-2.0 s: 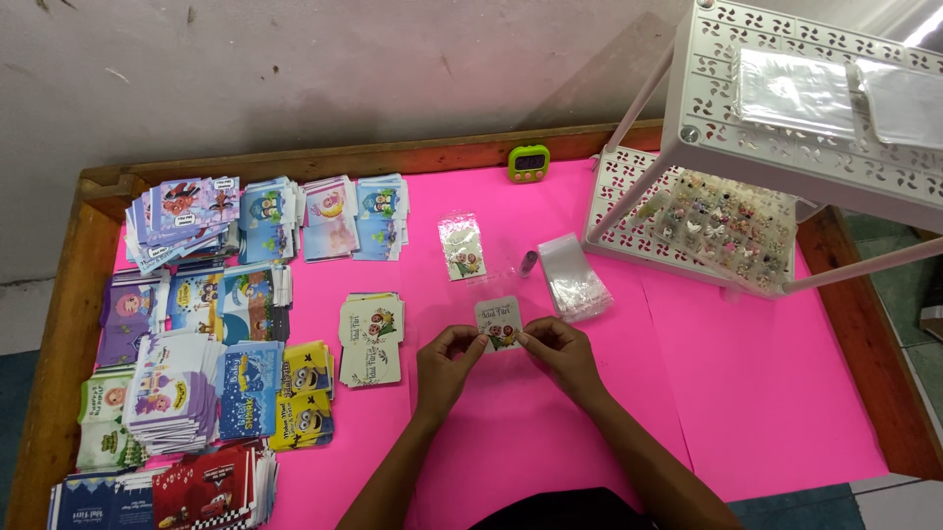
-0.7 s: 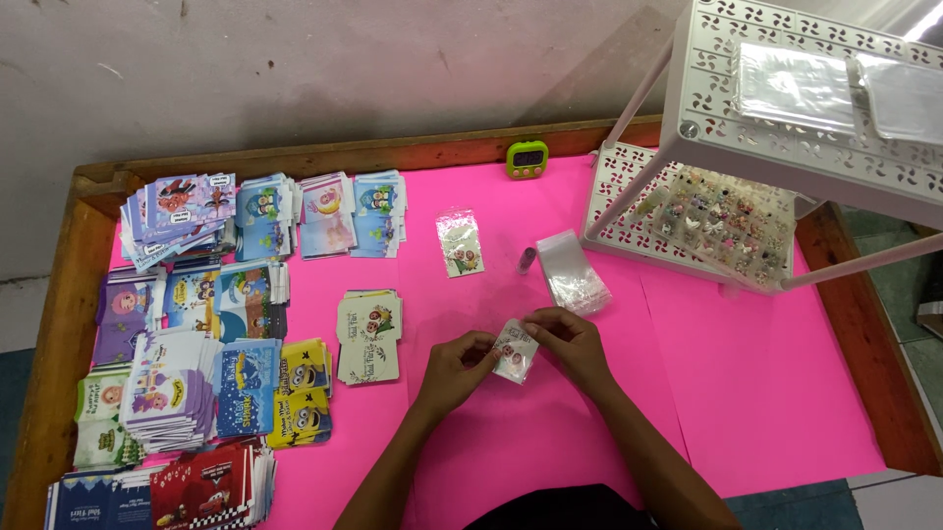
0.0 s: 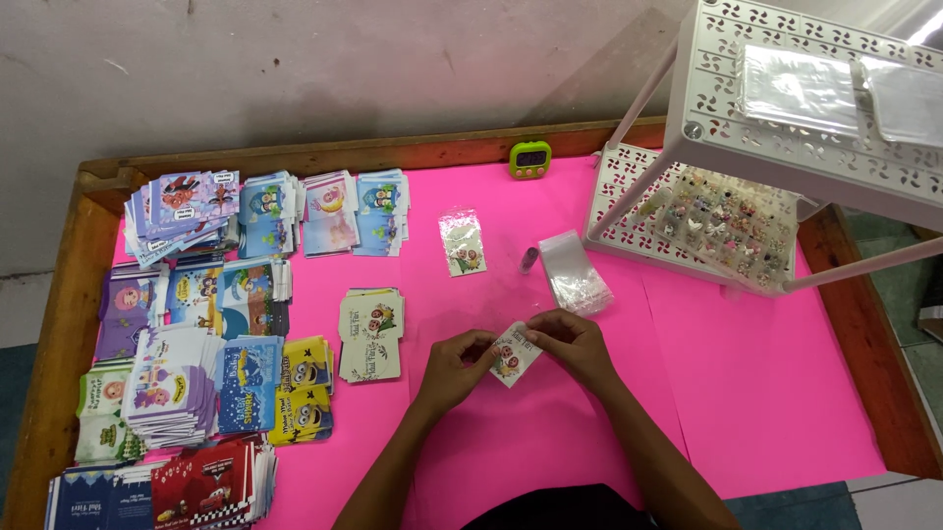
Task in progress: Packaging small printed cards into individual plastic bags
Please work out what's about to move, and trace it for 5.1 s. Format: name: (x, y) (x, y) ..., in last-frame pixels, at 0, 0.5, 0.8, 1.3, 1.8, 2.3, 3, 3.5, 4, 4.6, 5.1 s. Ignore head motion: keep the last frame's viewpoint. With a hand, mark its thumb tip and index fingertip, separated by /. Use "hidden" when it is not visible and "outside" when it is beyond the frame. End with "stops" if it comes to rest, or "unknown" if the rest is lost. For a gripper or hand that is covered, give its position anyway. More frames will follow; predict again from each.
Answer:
printed card in clear plastic bag: (514, 353) (517, 352) (518, 351) (499, 319) (490, 308) (458, 250) stops
left hand: (498, 349)/(502, 344) (490, 342)/(498, 337) (492, 348)/(496, 341) (480, 332)/(481, 329) (471, 328)/(466, 316) (462, 327)/(455, 315) (467, 326)/(468, 319) (468, 327)/(468, 320) (468, 327)/(471, 322) (399, 309)/(386, 302) (401, 319)/(345, 293)
right hand: (526, 338)/(526, 325) (529, 335)/(531, 323) (530, 332)/(535, 317) (515, 339)/(517, 327) (505, 332)/(508, 322) (469, 269)/(478, 260) (472, 269)/(467, 264) (476, 269)/(471, 266) (472, 273)/(470, 263) (486, 355)/(494, 326) (486, 356)/(491, 326)

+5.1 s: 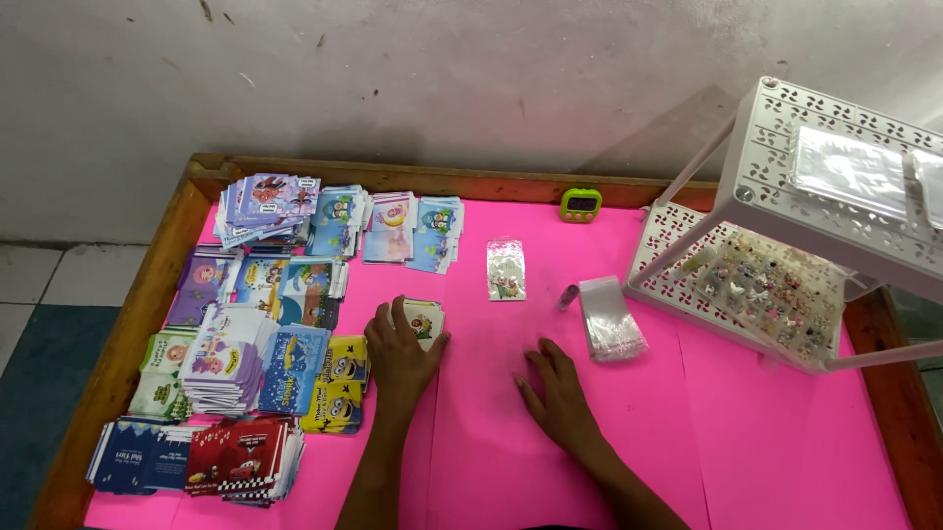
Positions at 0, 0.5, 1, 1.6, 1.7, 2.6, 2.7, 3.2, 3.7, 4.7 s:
unfolded cream printed card with white back: (413, 339) (413, 339) (413, 339) (410, 341) (411, 341) (412, 341) (405, 335) (518, 393) (531, 402) (526, 380)
left hand: (445, 332)/(399, 299) (446, 331)/(405, 296) (440, 334)/(425, 320) (431, 334)/(431, 332) (438, 331)/(431, 319) (427, 321)/(421, 327) (409, 316)/(404, 320) (519, 357)/(522, 356) (530, 366)/(535, 370) (523, 351)/(519, 327)
right hand: (521, 381)/(529, 353) (521, 381)/(529, 352) (520, 380)/(529, 352) (519, 379)/(528, 351) (518, 379)/(528, 352) (520, 382)/(529, 354) (521, 383)/(532, 354) (584, 349)/(552, 346) (550, 371)/(547, 369) (586, 328)/(596, 324)

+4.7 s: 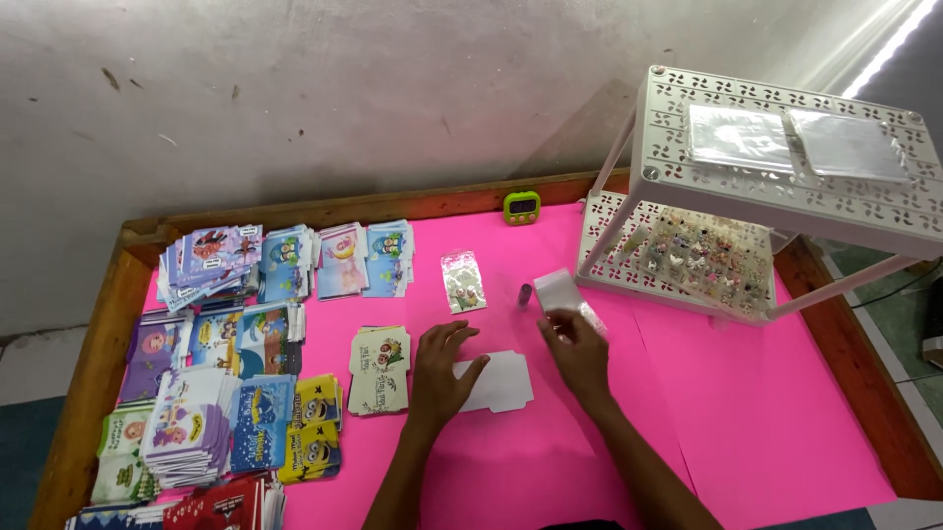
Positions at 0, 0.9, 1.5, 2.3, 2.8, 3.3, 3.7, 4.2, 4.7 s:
unfolded cream printed card with white back: (491, 381) (493, 363) stops
small purple glue stick: (525, 294) (554, 371) (543, 388) (526, 355) (517, 348) (532, 412) (533, 403) (529, 359) (539, 368)
left hand: (484, 355)/(476, 331) (498, 373)/(511, 356) (499, 373)/(508, 360) (502, 372)/(505, 368) (501, 371)/(504, 365) (500, 371)/(504, 366) (501, 371)/(501, 372) (502, 372)/(500, 376) (500, 373)/(494, 352)
right hand: (540, 321)/(549, 315) (536, 365)/(537, 352) (529, 388)/(536, 378) (516, 357)/(523, 349) (504, 348)/(511, 340) (515, 412)/(528, 407) (521, 404)/(526, 395) (517, 359)/(525, 351) (526, 370)/(535, 360)

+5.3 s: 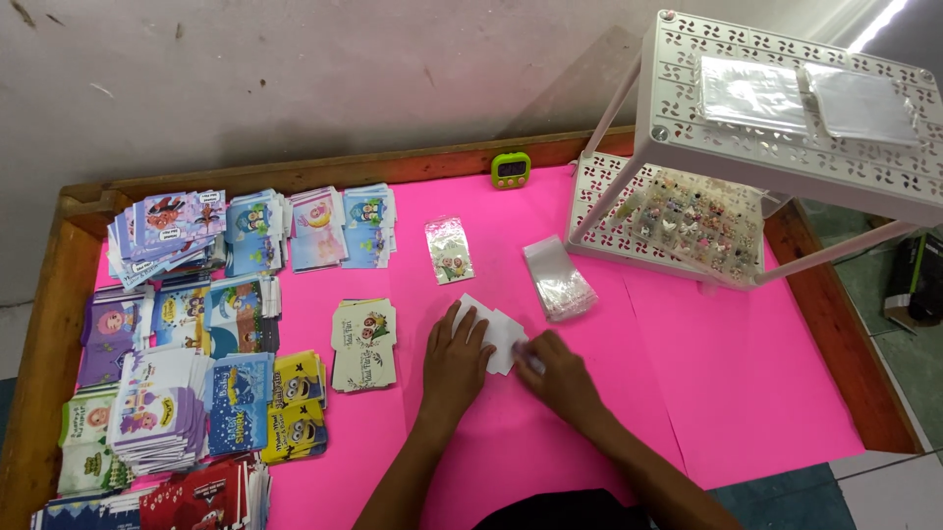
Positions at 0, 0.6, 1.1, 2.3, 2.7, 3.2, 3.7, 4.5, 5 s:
small purple glue stick: (529, 358) (510, 321) (511, 327) (514, 328) (514, 330) (528, 344) (534, 349) (508, 325) (516, 329)
right hand: (516, 361)/(526, 355) (498, 323)/(508, 313) (499, 331)/(507, 321) (502, 329)/(511, 322) (502, 332)/(513, 324) (518, 347)/(527, 337) (521, 353)/(532, 343) (497, 327)/(506, 318) (503, 332)/(511, 321)

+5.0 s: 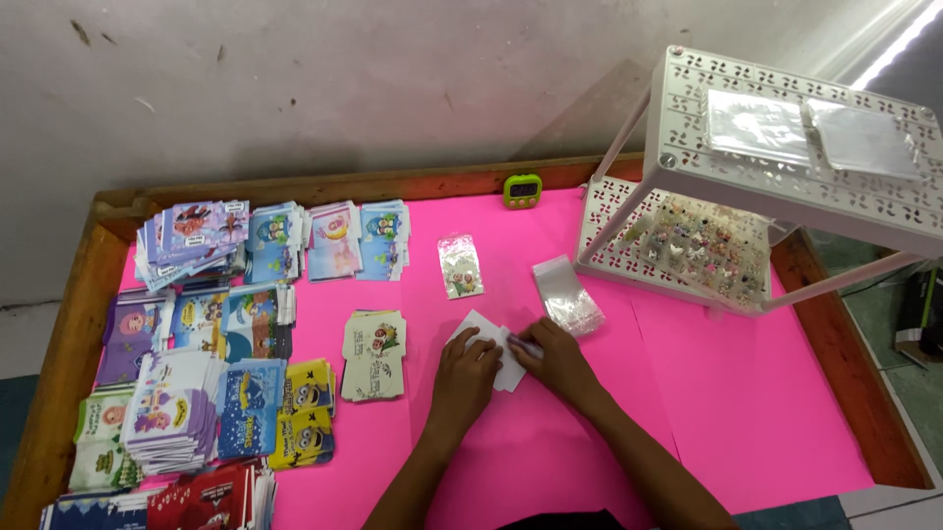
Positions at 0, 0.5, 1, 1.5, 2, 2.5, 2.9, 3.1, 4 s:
small purple glue stick: (525, 346) (531, 387) (532, 356) (521, 343) (539, 367) (535, 376) (536, 358) (517, 337) (526, 382)
right hand: (512, 348)/(521, 338) (516, 387)/(528, 385) (518, 361)/(529, 350) (509, 345)/(518, 337) (528, 368)/(538, 362) (524, 381)/(534, 371) (522, 363)/(533, 354) (504, 338)/(515, 332) (516, 381)/(528, 379)

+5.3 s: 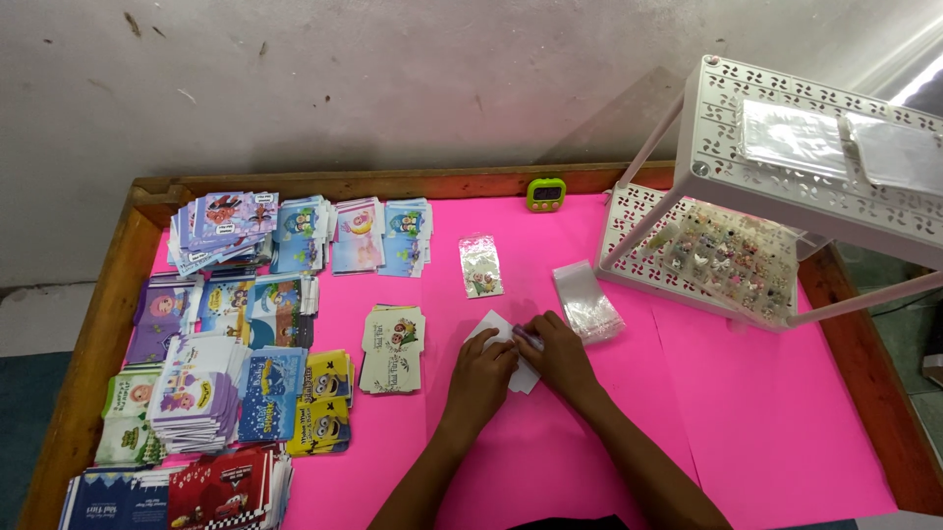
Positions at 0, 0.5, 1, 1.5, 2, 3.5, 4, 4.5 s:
small purple glue stick: (529, 339) (544, 386) (540, 396) (539, 355) (536, 348) (545, 359) (545, 319) (547, 282)
left hand: (514, 363)/(515, 359) (511, 363)/(512, 361) (515, 362)/(515, 361) (513, 363)/(514, 359) (514, 363)/(515, 360) (514, 364)/(517, 357) (510, 368)/(519, 360) (530, 414)/(528, 351)
right hand: (518, 341)/(527, 332) (534, 386)/(542, 381) (526, 398)/(535, 387) (526, 357)/(538, 349) (525, 350)/(535, 343) (535, 363)/(546, 355) (534, 319)/(540, 296) (540, 286)/(551, 269)

